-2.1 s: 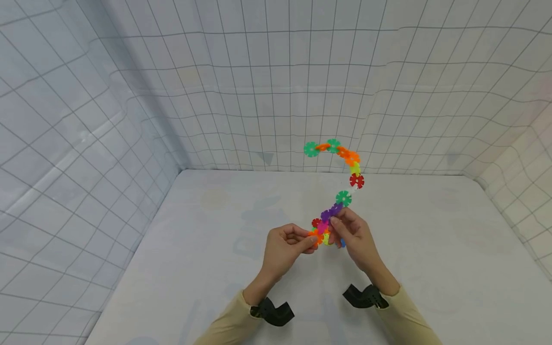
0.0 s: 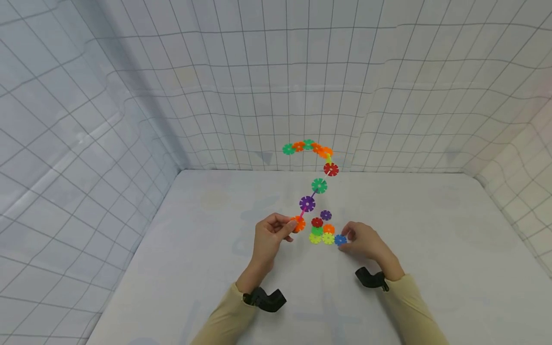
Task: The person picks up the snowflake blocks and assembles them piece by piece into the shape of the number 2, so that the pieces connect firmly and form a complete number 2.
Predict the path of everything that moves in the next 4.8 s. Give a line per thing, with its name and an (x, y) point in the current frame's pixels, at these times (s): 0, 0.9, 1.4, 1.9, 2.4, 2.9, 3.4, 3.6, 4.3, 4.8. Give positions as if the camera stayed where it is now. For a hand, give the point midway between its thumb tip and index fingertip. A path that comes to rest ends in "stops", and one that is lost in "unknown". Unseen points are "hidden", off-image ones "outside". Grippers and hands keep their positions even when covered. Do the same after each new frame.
curved multicolored snowflake block chain: (319, 186) (321, 186) (325, 189) (326, 190) (329, 194) (328, 192) (325, 191) (323, 191) stops
blue snowflake block: (341, 240) (327, 227) (318, 225) (315, 225) (313, 228) (312, 226) (310, 223) (308, 223) (303, 222) (301, 221)
right hand: (332, 243) (319, 232) (311, 226) (309, 225) (307, 227) (306, 227) (322, 229) (321, 236) (320, 243) (319, 227)

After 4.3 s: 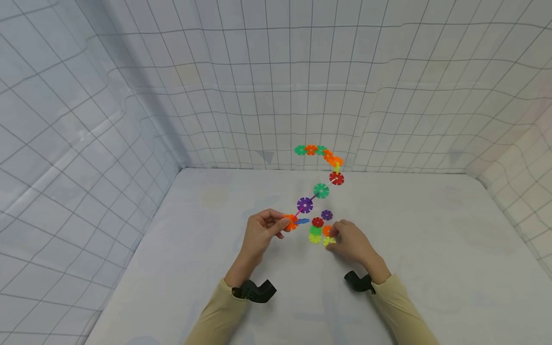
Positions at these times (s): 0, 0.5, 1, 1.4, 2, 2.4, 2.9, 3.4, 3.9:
yellow snowflake block: (329, 241) (326, 229) (321, 224) (320, 223) (318, 226) (317, 227) (316, 227) (315, 226) (309, 221)
right hand: (320, 243) (319, 227) (316, 221) (316, 221) (314, 223) (313, 228) (313, 227) (314, 223) (321, 227)

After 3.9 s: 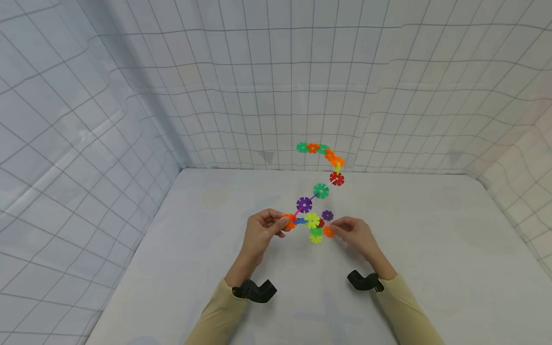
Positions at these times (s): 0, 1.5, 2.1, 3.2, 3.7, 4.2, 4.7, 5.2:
orange snowflake block: (329, 232) (330, 223) (327, 224) (325, 227) (327, 224) (321, 220) stops
right hand: (322, 227) (327, 224) (324, 227) (322, 231) (321, 227) (318, 231) (305, 236) (311, 238)

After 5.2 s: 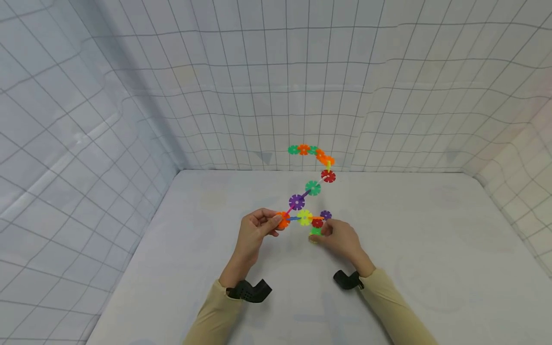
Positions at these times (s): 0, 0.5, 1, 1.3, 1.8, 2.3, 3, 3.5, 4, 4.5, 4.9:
light green snowflake block: (316, 231) (321, 230) (321, 230) (323, 232) (330, 216) stops
right hand: (309, 238) (313, 232) (313, 233) (318, 234) (325, 216) (324, 214) (325, 217) stops

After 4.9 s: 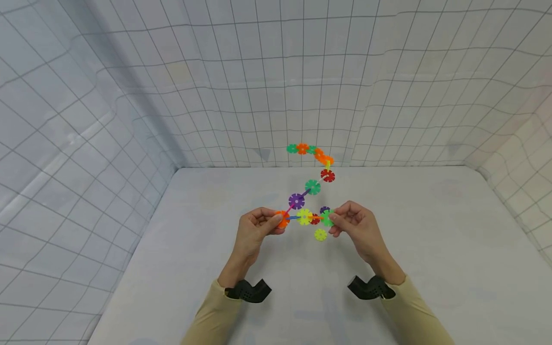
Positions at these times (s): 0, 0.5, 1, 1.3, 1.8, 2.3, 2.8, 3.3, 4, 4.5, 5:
curved multicolored snowflake block chain: (313, 187) (312, 187) (311, 184) (313, 185) (314, 186) (314, 188) (313, 186) (312, 186) (315, 194) (304, 193) (292, 211)
orange snowflake block: (282, 219) (283, 220) (283, 218) (283, 218) (284, 221) (285, 221) (283, 220) (285, 219) (285, 221) (284, 225) (277, 242)
blue snowflake block: (293, 218) (294, 217) (294, 215) (295, 216) (296, 218) (296, 218) (295, 217) (296, 216) (293, 221) (290, 224) (284, 240)
yellow snowflake block: (304, 217) (305, 216) (305, 214) (305, 215) (306, 217) (307, 217) (306, 217) (306, 215) (303, 220) (300, 222) (291, 237)
orange snowflake block: (316, 217) (317, 216) (317, 214) (317, 215) (318, 217) (318, 217) (317, 217) (317, 216) (314, 220) (310, 221) (301, 235)
light green snowflake block: (327, 218) (327, 217) (328, 214) (328, 215) (329, 218) (328, 218) (327, 218) (328, 217) (333, 221) (329, 223) (317, 233)
left hand: (272, 217) (272, 217) (271, 215) (271, 216) (273, 218) (274, 219) (272, 218) (273, 216) (274, 214) (273, 221) (266, 237)
right hand: (323, 218) (323, 217) (323, 213) (322, 214) (324, 219) (324, 219) (321, 218) (317, 217) (311, 222) (307, 223) (296, 235)

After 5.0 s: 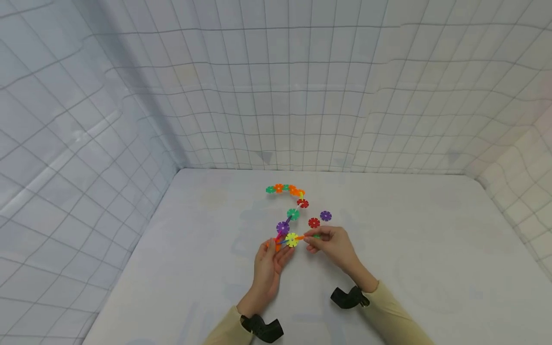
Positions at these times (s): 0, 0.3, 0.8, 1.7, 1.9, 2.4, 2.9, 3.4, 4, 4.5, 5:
orange snowflake block: (301, 238) (302, 241) (304, 246) stops
light green snowflake block: (317, 236) (319, 240) (318, 243) (312, 248) stops
yellow snowflake block: (321, 238) (321, 238) (321, 238) (321, 238) (321, 238) (321, 238) (321, 238) (320, 239) (323, 249) stops
left hand: (266, 239) (267, 241) (275, 240) (293, 248) stops
right hand: (297, 238) (296, 241) (300, 245) (303, 245) (305, 247) (305, 247) (316, 237) (312, 240) (316, 248) stops

